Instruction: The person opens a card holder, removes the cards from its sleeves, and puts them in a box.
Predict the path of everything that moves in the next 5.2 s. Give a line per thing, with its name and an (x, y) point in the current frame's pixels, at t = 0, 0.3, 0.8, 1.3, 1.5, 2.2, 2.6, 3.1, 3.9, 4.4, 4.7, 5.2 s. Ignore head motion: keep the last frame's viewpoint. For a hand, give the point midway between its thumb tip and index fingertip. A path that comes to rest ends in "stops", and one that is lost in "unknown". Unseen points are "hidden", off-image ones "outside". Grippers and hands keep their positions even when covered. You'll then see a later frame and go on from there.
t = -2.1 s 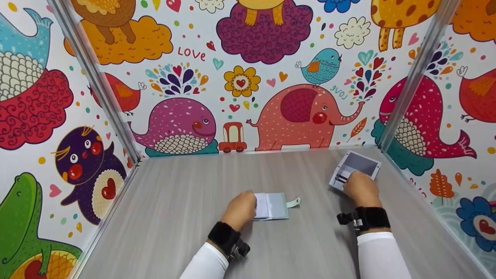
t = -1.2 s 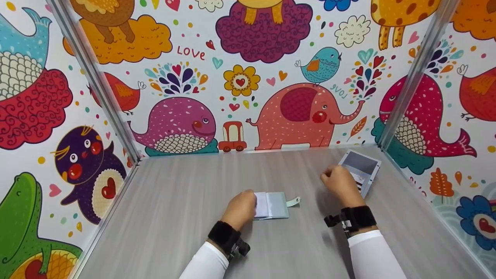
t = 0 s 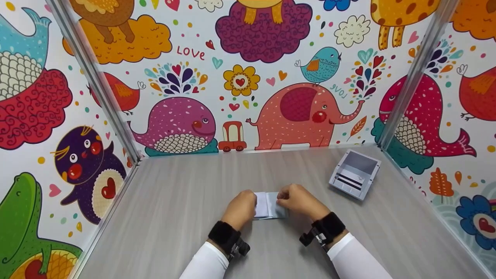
right hand: (278, 206) (277, 208) (277, 208) (277, 207) (277, 207) (277, 207) (275, 208) (270, 213) (279, 203) stops

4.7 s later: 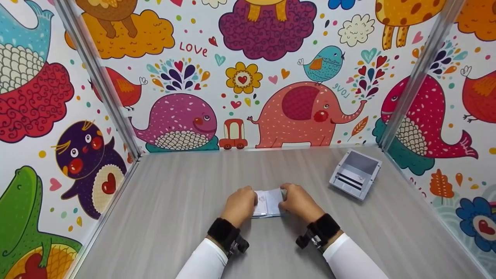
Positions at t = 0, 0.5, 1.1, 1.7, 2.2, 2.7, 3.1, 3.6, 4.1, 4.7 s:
mint green card holder: (268, 204) (268, 204) (268, 206) (267, 212) (266, 214) (266, 214) (266, 214) (266, 215) (266, 214) (270, 204)
white printed card: (261, 202) (261, 202) (261, 202) (264, 202) (264, 201) (265, 201) (265, 200) (264, 200) (267, 199) (295, 179)
right hand: (280, 201) (281, 200) (271, 203) (271, 203) (270, 204) (273, 203) (269, 204) (269, 205) (271, 203) (300, 182)

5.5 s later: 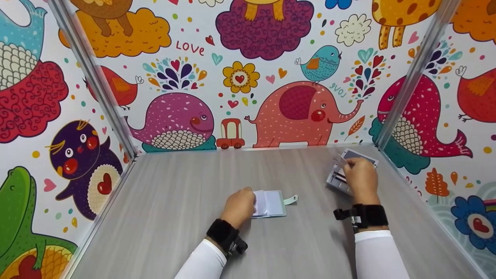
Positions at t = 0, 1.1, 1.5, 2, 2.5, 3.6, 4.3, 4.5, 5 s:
white printed card: (340, 161) (340, 174) (339, 177) (336, 179) hidden (345, 183) stops
right hand: (345, 166) (347, 182) (348, 186) (343, 189) (319, 178) (274, 203) stops

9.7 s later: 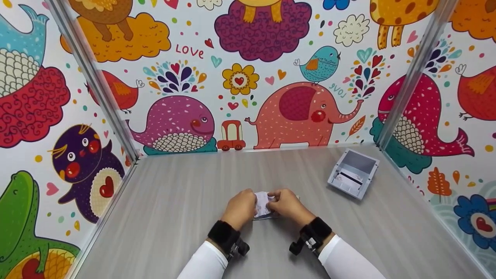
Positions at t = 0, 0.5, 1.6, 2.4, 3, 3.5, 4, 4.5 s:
mint green card holder: (266, 215) (266, 216) (269, 206) stops
white printed card: (262, 203) (264, 202) (284, 189) (321, 169) (346, 164) (348, 170) (345, 172) (342, 173)
right hand: (268, 205) (267, 205) (290, 193) (326, 174) (350, 170) (356, 176) (350, 184) (347, 187)

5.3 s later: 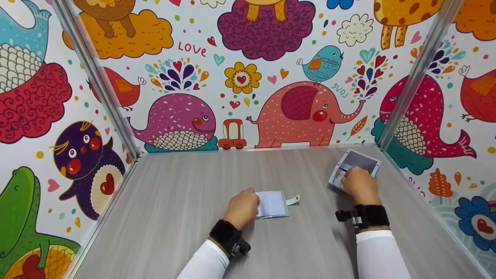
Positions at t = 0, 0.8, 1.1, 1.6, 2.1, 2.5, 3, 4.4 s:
white printed card: (342, 175) (351, 180) stops
right hand: (345, 185) (318, 181) (309, 183) (285, 197) (278, 204) (279, 206) (280, 205) (268, 206)

